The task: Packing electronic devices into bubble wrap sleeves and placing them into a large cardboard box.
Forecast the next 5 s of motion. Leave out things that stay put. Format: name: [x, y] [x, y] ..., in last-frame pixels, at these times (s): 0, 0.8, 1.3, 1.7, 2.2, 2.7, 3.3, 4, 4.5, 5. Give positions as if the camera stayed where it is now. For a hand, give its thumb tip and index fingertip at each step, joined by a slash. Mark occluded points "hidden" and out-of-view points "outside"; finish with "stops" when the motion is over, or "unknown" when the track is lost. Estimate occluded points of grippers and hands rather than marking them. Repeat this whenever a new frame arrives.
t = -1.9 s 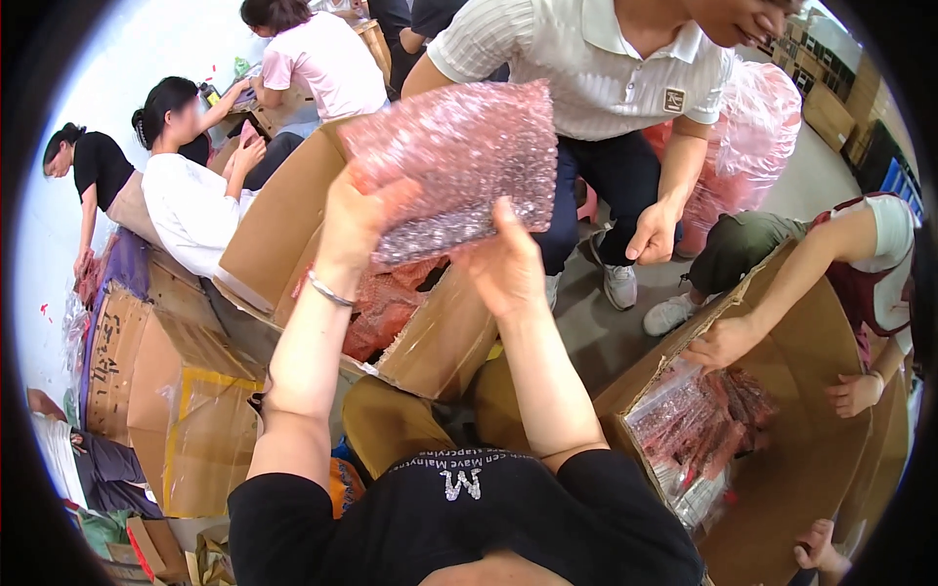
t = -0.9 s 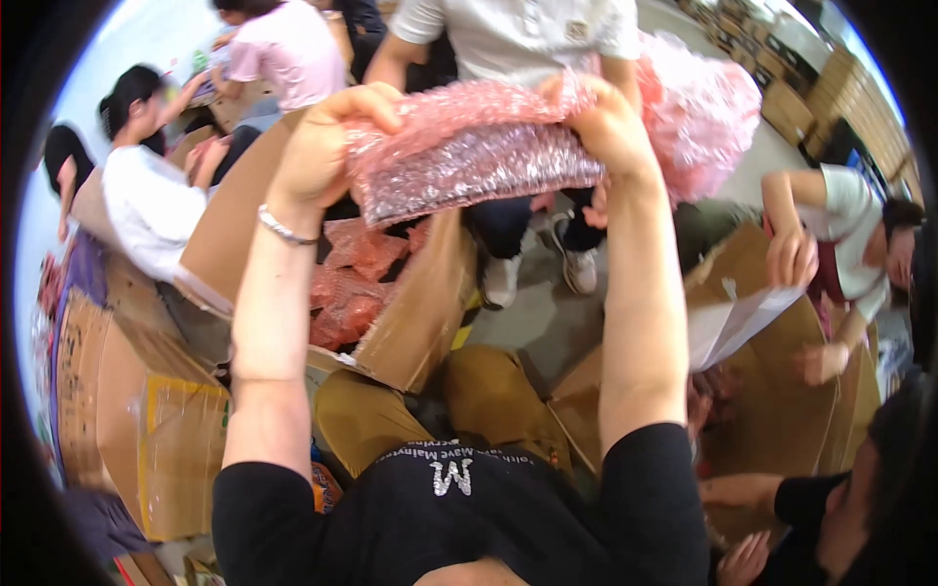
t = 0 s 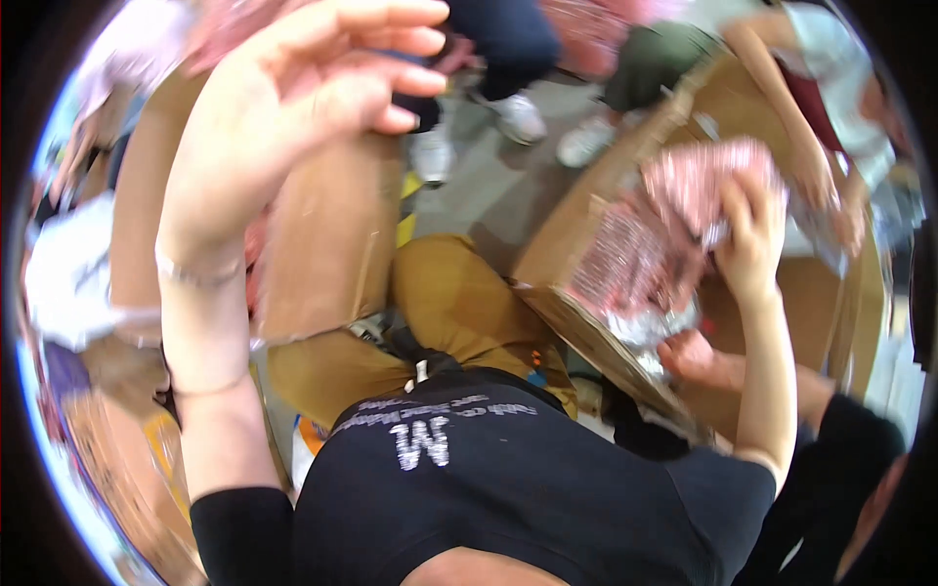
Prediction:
flat black device: hidden hidden hidden hidden [265, 119] [266, 131] [247, 50] [223, 137] [197, 141] [204, 166]
pink bubble wrap sleeve: hidden hidden hidden hidden [215, 203] [303, 220] [160, 182] [149, 153] [153, 127] [155, 163]
left hand: [395, 72]/[426, 14] [244, 197]/[246, 194] [313, 204]/[316, 200] [301, 150]/[300, 146] [240, 139]/[246, 134] [297, 216]/[283, 199] [125, 213]/[125, 184] [86, 164]/[110, 142] [227, 186]/[99, 180] [194, 270]/[175, 251]
right hand: [741, 220]/[725, 182] [772, 131]/[767, 107] [302, 191]/[290, 185] [303, 193]/[296, 188] [261, 170]/[255, 108] [266, 139]/[279, 131] [281, 50]/[282, 45] [217, 154]/[216, 130] [243, 146]/[229, 134] [253, 120]/[240, 97]

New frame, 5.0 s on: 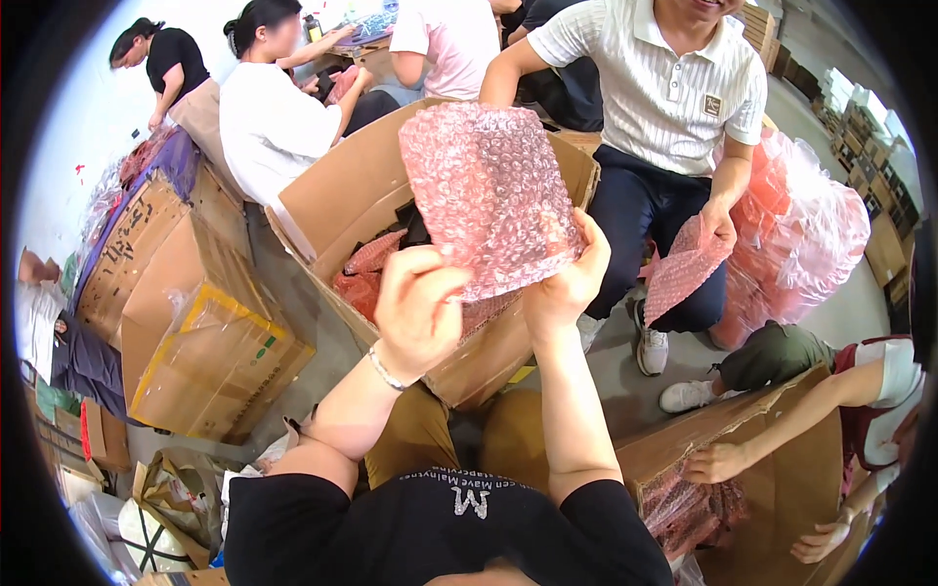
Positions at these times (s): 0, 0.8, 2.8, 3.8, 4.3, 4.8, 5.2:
flat black device: [506, 234] [486, 189] [839, 436] hidden hidden hidden hidden
pink bubble wrap sleeve: [487, 198] [473, 195] [837, 433] hidden hidden hidden hidden
left hand: [443, 287]/[460, 270] [431, 200]/[458, 186] [561, 271]/[589, 259] [538, 287]/[553, 279] [509, 269]/[525, 256] [504, 281]/[526, 269] [548, 294]/[539, 287]
right hand: [540, 231]/[553, 214] [520, 258]/[531, 237] [843, 434]/[849, 428] [678, 451]/[687, 458] [675, 408]/[680, 411] [673, 424]/[679, 418] [617, 335]/[612, 317]

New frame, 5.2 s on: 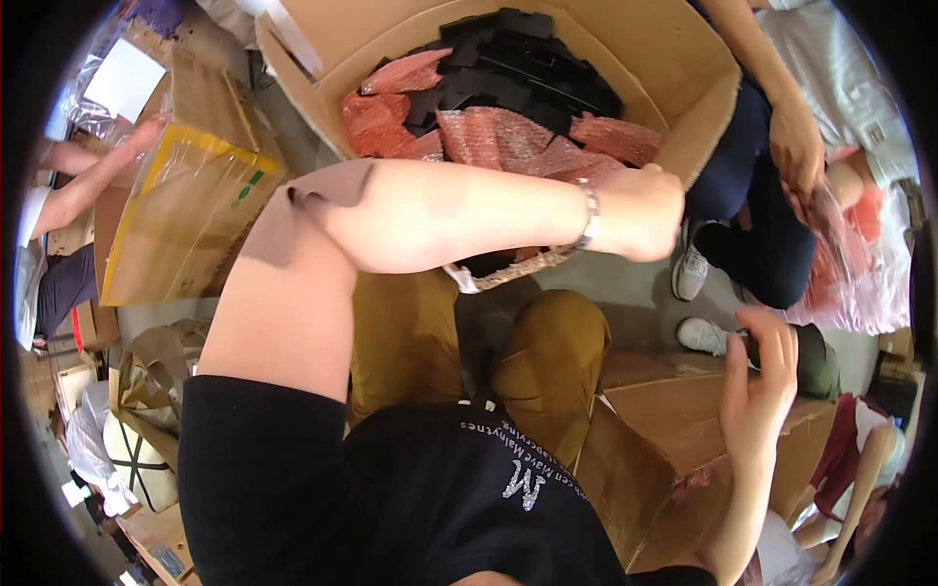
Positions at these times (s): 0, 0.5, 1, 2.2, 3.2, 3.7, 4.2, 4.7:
flat black device: hidden hidden [513, 105] outside outside [507, 112] [456, 65] outside
pink bubble wrap sleeve: [498, 142] [498, 142] [498, 142] [566, 57] [528, 61] [535, 11] outside outside
left hand: [672, 227]/[656, 207] [486, 46]/[487, 39] [485, 107]/[488, 85] outside [479, 69]/[482, 24] [466, 176]/[453, 131] [462, 101]/[405, 34] [457, 39]/[459, 12]
right hand: [743, 342]/[749, 319] [591, 126]/[595, 117] [588, 135]/[587, 119] [605, 83]/[602, 78] [628, 63]/[626, 65] [639, 41]/[657, 47] [574, 113]/[561, 89] [532, 93]/[535, 75]

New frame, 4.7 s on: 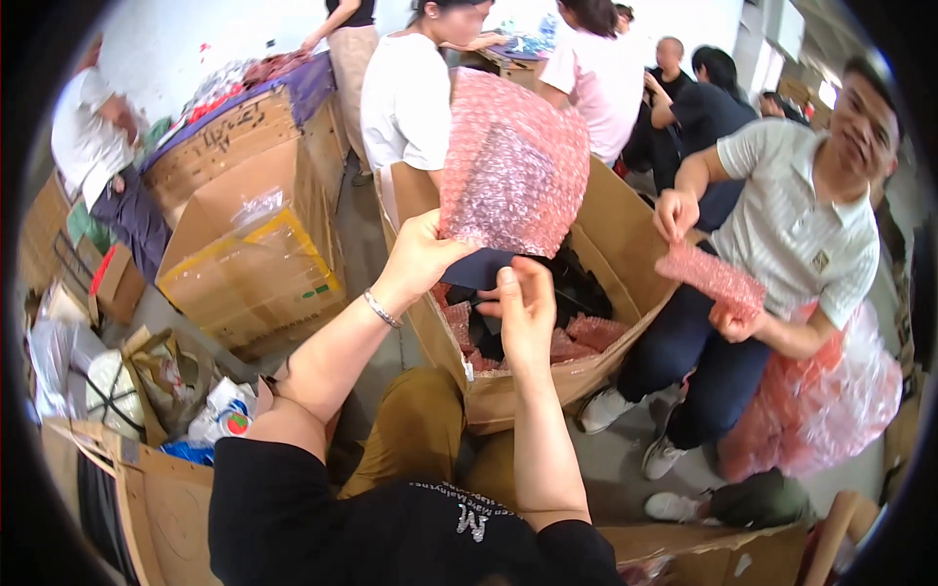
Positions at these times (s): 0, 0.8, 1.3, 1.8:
flat black device: [491, 212] [581, 245] [537, 237] [586, 273]
pink bubble wrap sleeve: [513, 164] [579, 239] [540, 243] [593, 278]
left hand: [473, 240]/[478, 226] [498, 314]/[508, 289] [545, 274]/[552, 235] [575, 308]/[589, 268]
right hand: [501, 270]/[508, 263] [587, 319]/[576, 329] [618, 324]/[617, 318] [693, 259]/[680, 255]

